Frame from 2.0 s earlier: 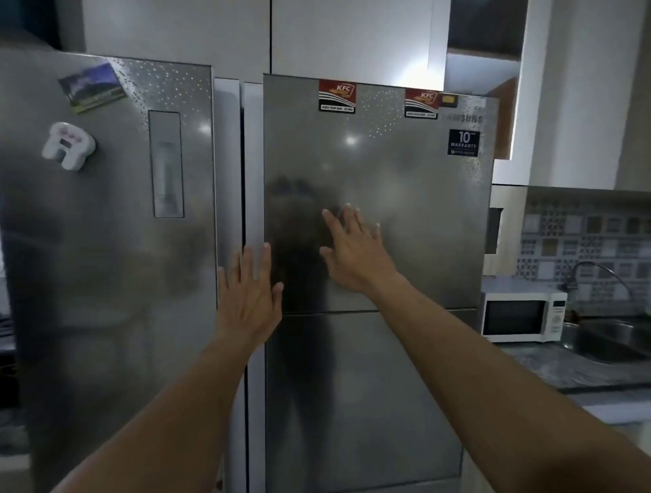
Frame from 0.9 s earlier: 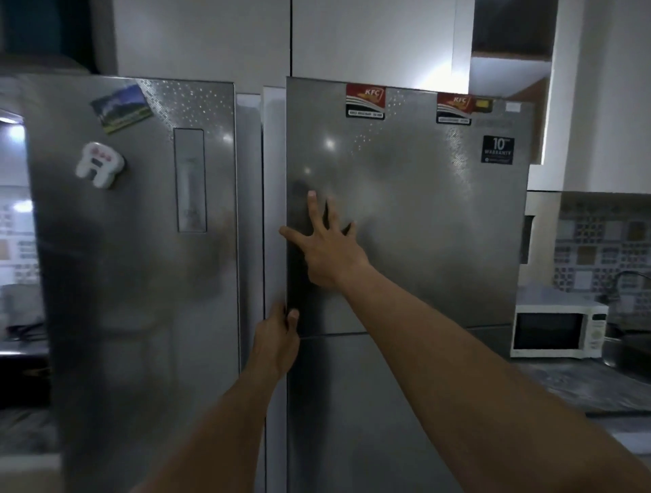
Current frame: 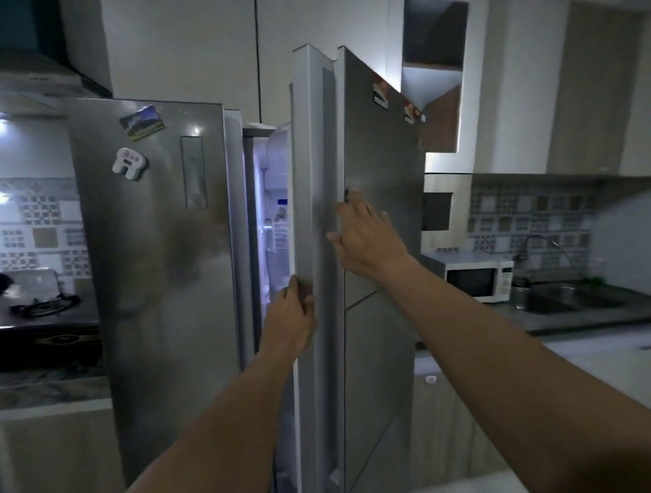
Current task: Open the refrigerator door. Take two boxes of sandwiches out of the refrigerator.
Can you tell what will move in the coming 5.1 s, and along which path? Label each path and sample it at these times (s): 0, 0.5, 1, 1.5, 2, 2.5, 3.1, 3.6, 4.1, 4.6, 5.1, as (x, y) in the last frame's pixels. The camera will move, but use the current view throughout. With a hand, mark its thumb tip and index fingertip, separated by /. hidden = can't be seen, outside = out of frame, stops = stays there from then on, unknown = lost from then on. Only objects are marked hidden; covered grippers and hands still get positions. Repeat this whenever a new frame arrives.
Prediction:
steel refrigerator door with stickers: (361, 295) (404, 309) (447, 314) (473, 329) (496, 298) stops
left hand: (309, 292)/(304, 286) (352, 280)/(343, 270) (410, 287)/(411, 274) (484, 288)/(475, 265) (518, 276)/(499, 240) (526, 273)/(510, 240) (537, 272)/(521, 240) (541, 272)/(527, 240) (546, 271)/(532, 239) (548, 268)/(536, 238) (476, 256)/(463, 227)
right hand: (332, 231)/(339, 203) (406, 245)/(415, 185) (505, 268)/(528, 210) (546, 287)/(559, 276) (573, 289)/(601, 241) (580, 275)/(622, 241) (592, 272)/(627, 240) (595, 271)/(630, 239) (598, 269)/(627, 240) (595, 275)/(623, 237) (511, 249)/(523, 217)

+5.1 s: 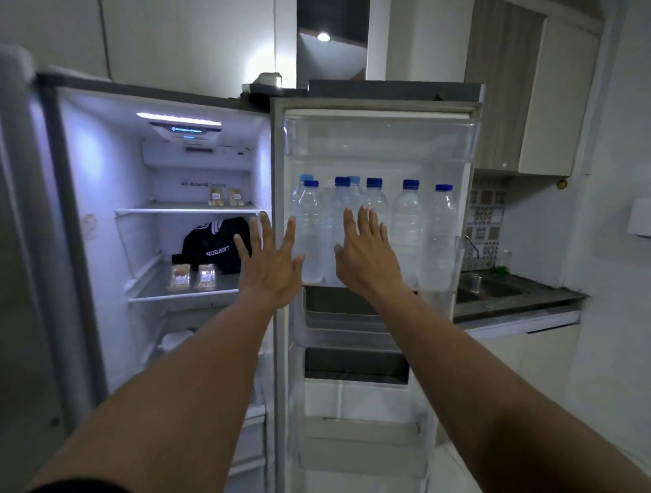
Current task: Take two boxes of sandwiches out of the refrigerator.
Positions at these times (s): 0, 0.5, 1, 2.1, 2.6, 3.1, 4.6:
clear sandwich box: (180, 276) (180, 276) (180, 276) (178, 271) (179, 273) (174, 264) (273, 287)
clear sandwich box: (206, 275) (206, 275) (206, 275) (206, 269) (212, 270) (208, 260) (357, 298)
left hand: (302, 250)/(289, 215) (192, 257)/(180, 228) (165, 263)/(157, 241) (187, 272)/(183, 257) (195, 282)/(181, 262) (186, 274)/(174, 251) (277, 327)/(271, 266)
right hand: (338, 242)/(352, 205) (228, 247)/(237, 216) (199, 260)/(211, 237) (198, 273)/(210, 259) (196, 282)/(214, 260) (198, 272)/(216, 252) (324, 332)/(378, 268)

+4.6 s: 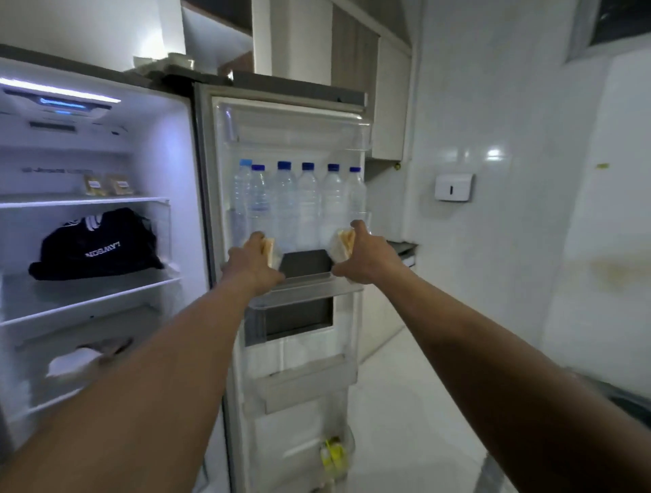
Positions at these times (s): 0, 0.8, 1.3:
clear sandwich box: (267, 253) (416, 238) (425, 240)
clear sandwich box: (343, 246) (477, 244) (477, 240)
left hand: (286, 279)/(263, 237) (422, 262)/(412, 226) (430, 260)/(422, 229)
right hand: (329, 270)/(352, 224) (465, 262)/(487, 233) (468, 255)/(488, 230)

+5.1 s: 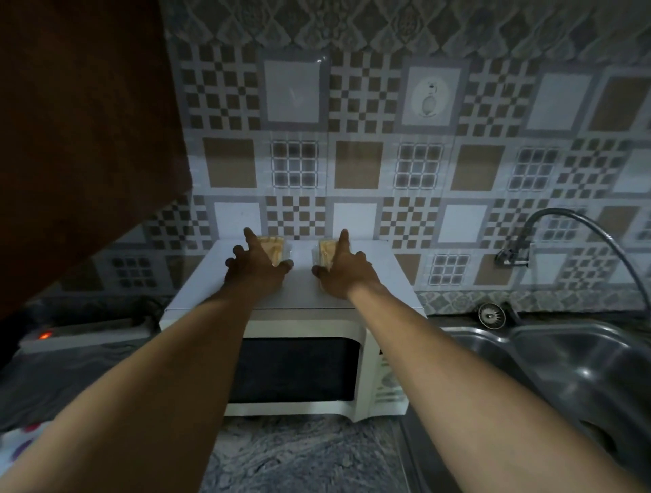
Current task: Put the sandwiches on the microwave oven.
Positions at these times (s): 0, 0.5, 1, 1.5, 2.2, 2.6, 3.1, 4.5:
left hand: (289, 262)/(245, 227) (212, 228)/(203, 204) unknown
right hand: (314, 266)/(347, 227) (290, 228)/(314, 188) outside/(57, 176) unknown

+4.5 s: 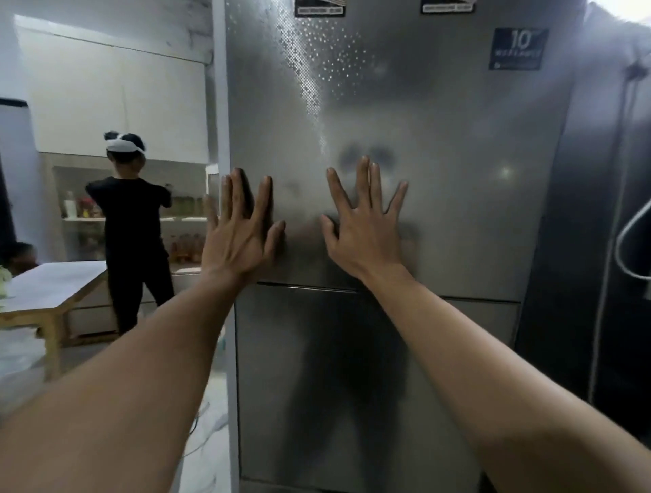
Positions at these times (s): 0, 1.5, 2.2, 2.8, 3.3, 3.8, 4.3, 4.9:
steel refrigerator door with stickers: (381, 274) (417, 261) (421, 258) (603, 310) (603, 310) hidden hidden hidden
left hand: (281, 220)/(264, 176) (347, 207)/(345, 179) (372, 218)/(372, 191) (410, 244)/(428, 205) (643, 356)/outside unknown
right hand: (325, 215)/(335, 168) (378, 218)/(390, 176) (389, 235)/(404, 198) (421, 281)/(462, 236) outside unknown

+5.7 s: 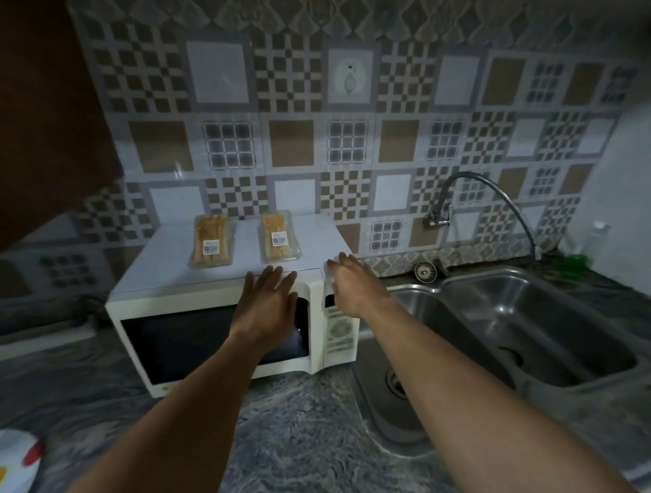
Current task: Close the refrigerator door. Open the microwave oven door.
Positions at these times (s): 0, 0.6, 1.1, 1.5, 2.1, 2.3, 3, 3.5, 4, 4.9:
white microwave door with dark window: (217, 335) (217, 335) (226, 336) (227, 336) (231, 346) (228, 345) (235, 369) (205, 449) (82, 466) (23, 440)
left hand: (294, 291)/(293, 269) (316, 309)/(312, 327) (315, 312)/(316, 330) (316, 312)/(318, 327) (299, 312)/(295, 324) (276, 286)/(274, 283) (265, 311)/(262, 312) (207, 364)/(201, 373) (161, 361)/(103, 345) (186, 289)/(150, 261)
right hand: (342, 287)/(332, 264) (340, 280)/(329, 262) (336, 279)/(333, 266) (339, 278)/(333, 263) (349, 280)/(333, 267) (347, 279)/(333, 270) (332, 303)/(325, 273) (312, 309)/(307, 275) (288, 305)/(290, 259) (276, 267)/(301, 232)

